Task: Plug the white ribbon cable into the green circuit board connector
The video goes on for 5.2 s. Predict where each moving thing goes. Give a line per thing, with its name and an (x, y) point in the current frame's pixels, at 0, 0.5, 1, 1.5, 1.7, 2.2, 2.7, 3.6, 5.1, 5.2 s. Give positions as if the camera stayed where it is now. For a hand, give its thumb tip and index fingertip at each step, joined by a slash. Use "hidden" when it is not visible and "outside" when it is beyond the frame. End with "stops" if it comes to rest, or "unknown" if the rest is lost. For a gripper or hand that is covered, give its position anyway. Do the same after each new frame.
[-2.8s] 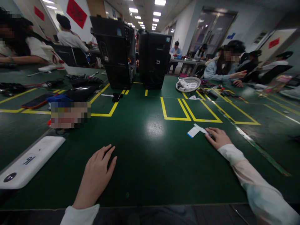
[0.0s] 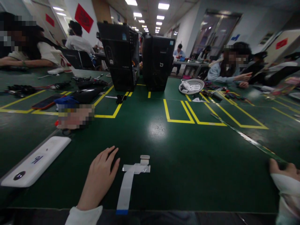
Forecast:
white ribbon cable with blue tip: (129, 175) (129, 175) (129, 175) (129, 175) (129, 175) (129, 175) (129, 175) (150, 166) (159, 150) (159, 150)
long green circuit board: hidden hidden hidden (171, 133) (155, 132) (143, 131) (143, 131) (140, 136) stops
left hand: (119, 160)/(117, 149) (119, 160)/(116, 149) (119, 160)/(117, 149) (119, 160)/(116, 149) (119, 160)/(117, 149) (119, 160)/(117, 149) (118, 160)/(117, 149) (149, 178)/(154, 161) (160, 162)/(160, 147) (161, 162)/(160, 147)

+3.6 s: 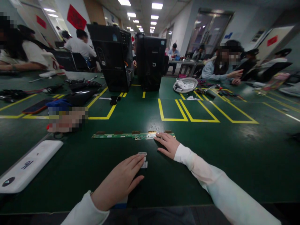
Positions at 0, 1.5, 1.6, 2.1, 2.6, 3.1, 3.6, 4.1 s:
white ribbon cable with blue tip: (144, 165) (154, 149) (153, 149) (153, 148) (153, 148) (139, 154) stops
left hand: (143, 176)/(148, 160) (154, 160)/(154, 146) (154, 160)/(154, 145) unknown
right hand: (158, 149)/(154, 138) (159, 148)/(154, 138) (159, 148)/(154, 138) (159, 148)/(154, 138) (159, 148)/(154, 138) (159, 149)/(154, 138) (159, 148)/(154, 138) (151, 156)/(147, 144)

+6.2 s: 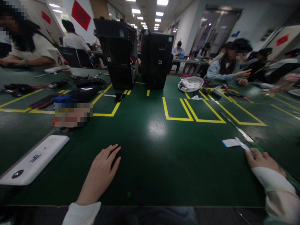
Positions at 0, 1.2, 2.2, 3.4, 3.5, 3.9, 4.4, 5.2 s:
white ribbon cable with blue tip: (235, 142) (170, 135) (130, 163) stops
long green circuit board: (247, 138) (253, 142) (253, 142) (248, 140) (246, 139) (224, 144) (221, 147) (176, 139)
right hand: (248, 149)/(250, 149) (180, 136)/(177, 129) (148, 167)/(141, 153) (238, 137)/(247, 139) (236, 138)/(243, 139) (229, 153)/(226, 144) (258, 152)/(264, 153) (207, 149)/(210, 141)

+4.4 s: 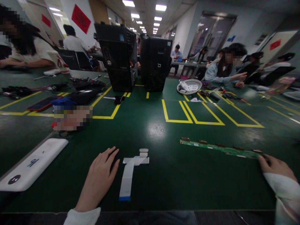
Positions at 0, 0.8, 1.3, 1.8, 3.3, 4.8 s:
white ribbon cable with blue tip: (129, 167) (129, 167) (129, 167) (129, 167) (153, 156) (158, 148)
long green circuit board: (220, 149) (176, 142) (148, 135) (136, 134) (140, 134) (140, 134)
left hand: (119, 161)/(118, 150) (119, 161)/(118, 150) (119, 161)/(118, 149) (119, 161)/(118, 150) (154, 171)/(158, 156) (160, 157)/(159, 144)
right hand: (256, 154)/(262, 154) (207, 151)/(209, 143) (181, 143)/(183, 134) (172, 133)/(172, 127) (165, 148)/(160, 139) (164, 146)/(160, 137)

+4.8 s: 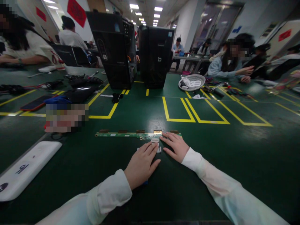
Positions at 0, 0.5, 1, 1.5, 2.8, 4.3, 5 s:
white ribbon cable with blue tip: (158, 149) (158, 149) (159, 149) (156, 148) (144, 154) hidden (240, 140)
long green circuit board: (139, 134) (138, 135) (139, 135) (139, 136) (139, 136) hidden (261, 141)
left hand: (160, 161)/(159, 146) (160, 160)/(159, 145) (164, 159)/(160, 145) (156, 165)/(156, 147) (111, 162)/(106, 151) stops
right hand: (164, 148)/(160, 138) (164, 149)/(160, 138) (165, 149)/(160, 138) (164, 149)/(160, 137) (156, 155)/(151, 144) unknown

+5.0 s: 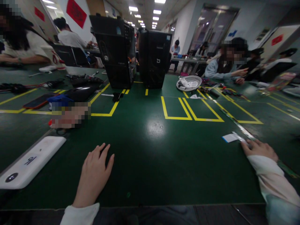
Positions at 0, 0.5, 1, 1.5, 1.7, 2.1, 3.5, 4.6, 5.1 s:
white ribbon cable with blue tip: (233, 137) (191, 130) (147, 134) (131, 162) (130, 166) stops
long green circuit board: (248, 135) (248, 135) (248, 135) (248, 135) (248, 135) (248, 135) (239, 133) (219, 131) (207, 130)
right hand: (241, 140)/(245, 140) (201, 132)/(198, 128) (159, 134)/(155, 129) (148, 166)/(141, 152) (148, 171)/(140, 155) (158, 150)/(154, 136) (243, 139)/(246, 139) (238, 137)/(240, 132) (234, 136)/(236, 133)

